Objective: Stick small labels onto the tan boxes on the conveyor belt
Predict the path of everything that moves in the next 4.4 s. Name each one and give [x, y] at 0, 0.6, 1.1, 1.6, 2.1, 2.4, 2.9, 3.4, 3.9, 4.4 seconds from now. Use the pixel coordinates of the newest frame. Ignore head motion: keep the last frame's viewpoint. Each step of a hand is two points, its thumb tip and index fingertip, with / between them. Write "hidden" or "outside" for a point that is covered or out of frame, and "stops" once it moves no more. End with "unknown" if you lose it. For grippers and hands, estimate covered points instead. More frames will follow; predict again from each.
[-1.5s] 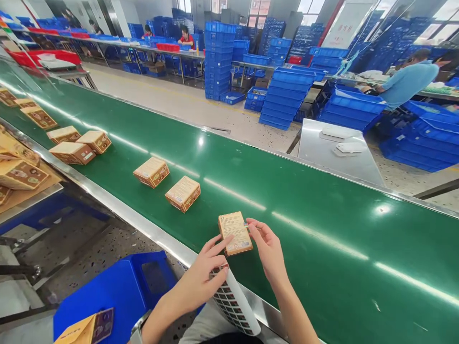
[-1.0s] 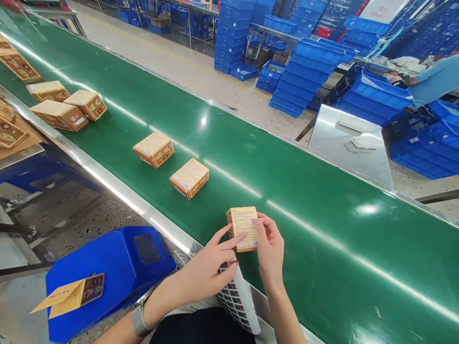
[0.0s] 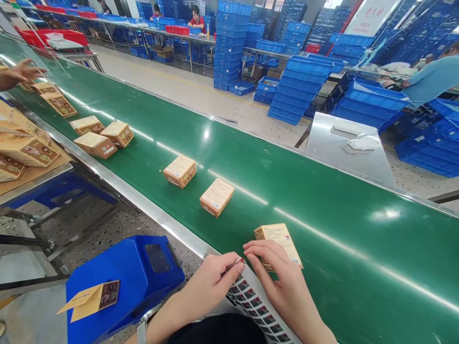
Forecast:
sheet of small holographic labels: [251, 304] [234, 276] [217, 273] [226, 275] [237, 280] [239, 277] [257, 297] [251, 290] [247, 283] [249, 277]
left hand: [244, 262]/[232, 279] [235, 256]/[229, 268] [231, 248]/[224, 257] [245, 254]/[237, 266] [257, 255]/[245, 265] [220, 231]/[219, 233] [266, 271]/[265, 275] [269, 274]/[266, 277] [266, 269]/[262, 274] [262, 258]/[260, 263]
right hand: [252, 255]/[245, 255] [241, 250]/[236, 251] [259, 204]/[254, 205] [263, 207]/[262, 215] [281, 208]/[288, 205] [273, 268]/[272, 249] [286, 282]/[280, 283] [285, 284]/[279, 274] [285, 274]/[282, 279] [294, 269]/[287, 268]

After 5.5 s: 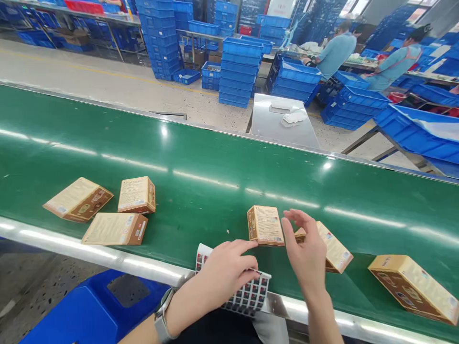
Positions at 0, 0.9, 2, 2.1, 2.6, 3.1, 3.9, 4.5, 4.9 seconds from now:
sheet of small holographic labels: [240, 290] [163, 294] [245, 323] [253, 316] [254, 314] [261, 300] [280, 305] [265, 302] [258, 305]
tan and brown carton: [115, 229] [145, 240] [246, 240] [250, 236] [258, 235] [280, 240] [357, 268] stops
left hand: [258, 273]/[254, 274] [150, 263]/[152, 265] [252, 328]/[255, 328] [256, 320]/[258, 315] [247, 303]/[249, 307] [259, 292]/[261, 302] [272, 279]/[274, 282] [263, 267]/[257, 270] [266, 283]/[261, 285]
right hand: [281, 223]/[284, 214] [227, 244]/[227, 230] [246, 227]/[245, 198] [252, 224]/[249, 200] [305, 238]/[301, 226] [290, 232]/[283, 231] [301, 268]/[294, 258] [292, 252]/[289, 257] [280, 219]/[273, 216]

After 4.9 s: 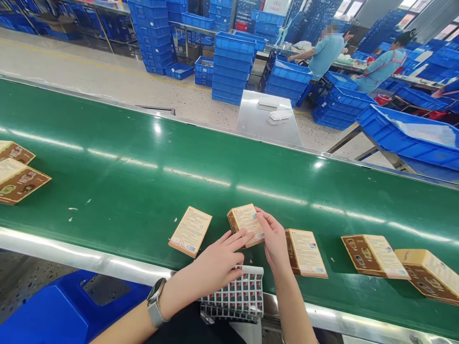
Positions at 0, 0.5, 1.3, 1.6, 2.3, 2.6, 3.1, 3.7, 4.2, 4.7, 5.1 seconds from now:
sheet of small holographic labels: [233, 294] [235, 298] [233, 288] [232, 291] [248, 299] [252, 297] [241, 294] [186, 301] [161, 296] [165, 289] [183, 286]
left hand: [242, 274]/[237, 275] [251, 278]/[245, 279] [235, 269]/[227, 276] [232, 269]/[225, 277] [248, 293]/[241, 292] [254, 295]/[247, 294] [237, 266]/[233, 262] [182, 276]/[189, 280] [161, 265]/[166, 273] [165, 254]/[167, 267] [171, 258]/[172, 266]
right hand: [258, 214]/[253, 212] [264, 214]/[269, 211] [251, 269]/[244, 270] [262, 267]/[259, 270] [273, 229]/[269, 232] [275, 229]/[276, 231] [252, 261]/[250, 258] [201, 269]/[201, 278] [181, 257]/[174, 258] [182, 252]/[173, 257] [216, 213]/[213, 207]

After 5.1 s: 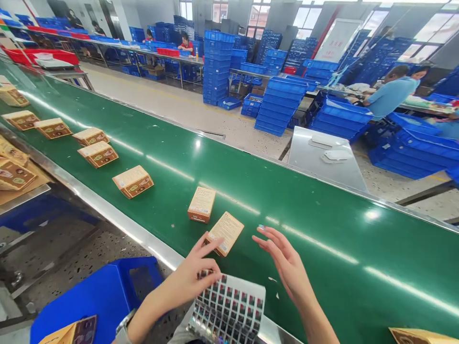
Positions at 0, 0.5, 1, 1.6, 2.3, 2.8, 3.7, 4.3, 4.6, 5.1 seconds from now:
sheet of small holographic labels: [228, 308] [244, 325] [254, 334] [246, 324] [233, 306] [246, 314] [239, 319] [199, 307] [210, 304] [218, 305]
left hand: [218, 272]/[217, 281] [242, 302]/[240, 310] [260, 315]/[257, 322] [249, 283]/[240, 287] [247, 280]/[243, 284] [258, 294]/[255, 298] [239, 267]/[236, 275] [205, 276]/[207, 276] [217, 270]/[220, 270] [227, 272]/[231, 274]
right hand: [271, 241]/[264, 232] [260, 233]/[257, 237] [273, 236]/[279, 230] [260, 286]/[250, 282] [270, 223]/[266, 222] [281, 231]/[280, 233] [254, 274]/[246, 273] [224, 216]/[229, 207] [230, 213]/[229, 216] [238, 217]/[238, 223]

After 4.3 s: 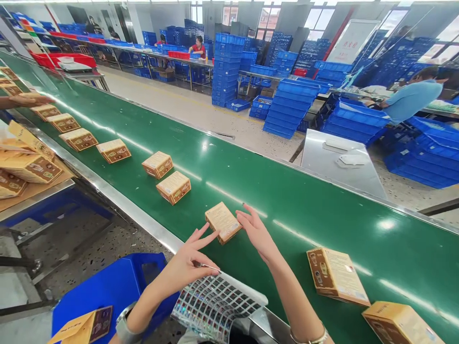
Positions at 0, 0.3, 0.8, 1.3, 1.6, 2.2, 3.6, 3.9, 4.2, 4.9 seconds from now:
sheet of small holographic labels: [215, 304] [226, 301] [235, 302] [252, 308] [242, 306] [201, 279] [246, 301] [238, 295] [237, 305] [223, 280]
left hand: [220, 273]/[223, 274] [232, 268]/[235, 268] [243, 271]/[246, 273] [254, 272]/[256, 276] [241, 258]/[241, 274] [207, 234]/[206, 243] [247, 263]/[240, 277] [238, 251]/[227, 270] [240, 261]/[236, 268] [236, 243]/[233, 247]
right hand: [239, 215]/[241, 207] [244, 212]/[242, 216] [253, 217]/[252, 223] [268, 223]/[271, 219] [250, 264]/[246, 254] [247, 221]/[247, 216] [266, 217]/[271, 214] [250, 256]/[246, 252] [246, 256]/[240, 257] [251, 200]/[249, 204]

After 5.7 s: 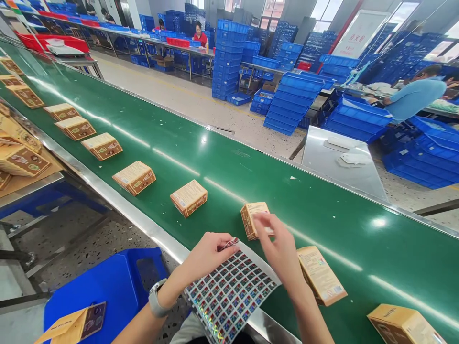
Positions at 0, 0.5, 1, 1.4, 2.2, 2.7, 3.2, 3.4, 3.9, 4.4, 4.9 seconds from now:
sheet of small holographic labels: [231, 291] [208, 299] [204, 286] [211, 293] [225, 292] [229, 317] [224, 318] [221, 311] [185, 301] [207, 296] [214, 306]
left hand: [240, 246]/[233, 258] [217, 245]/[210, 256] [206, 246]/[207, 252] [213, 257]/[217, 263] [204, 248]/[204, 246] [242, 284]/[239, 286] [237, 283]/[229, 291] [234, 280]/[227, 286] [204, 267]/[199, 278] [219, 290]/[212, 299] [233, 306]/[223, 310]
right hand: [256, 220]/[254, 217] [228, 242]/[225, 244] [223, 199]/[223, 200] [231, 208]/[230, 211] [250, 267]/[248, 255] [251, 290]/[254, 296] [257, 286]/[252, 286] [253, 283]/[247, 282] [247, 241]/[244, 235] [236, 228]/[233, 231] [249, 233]/[257, 231]

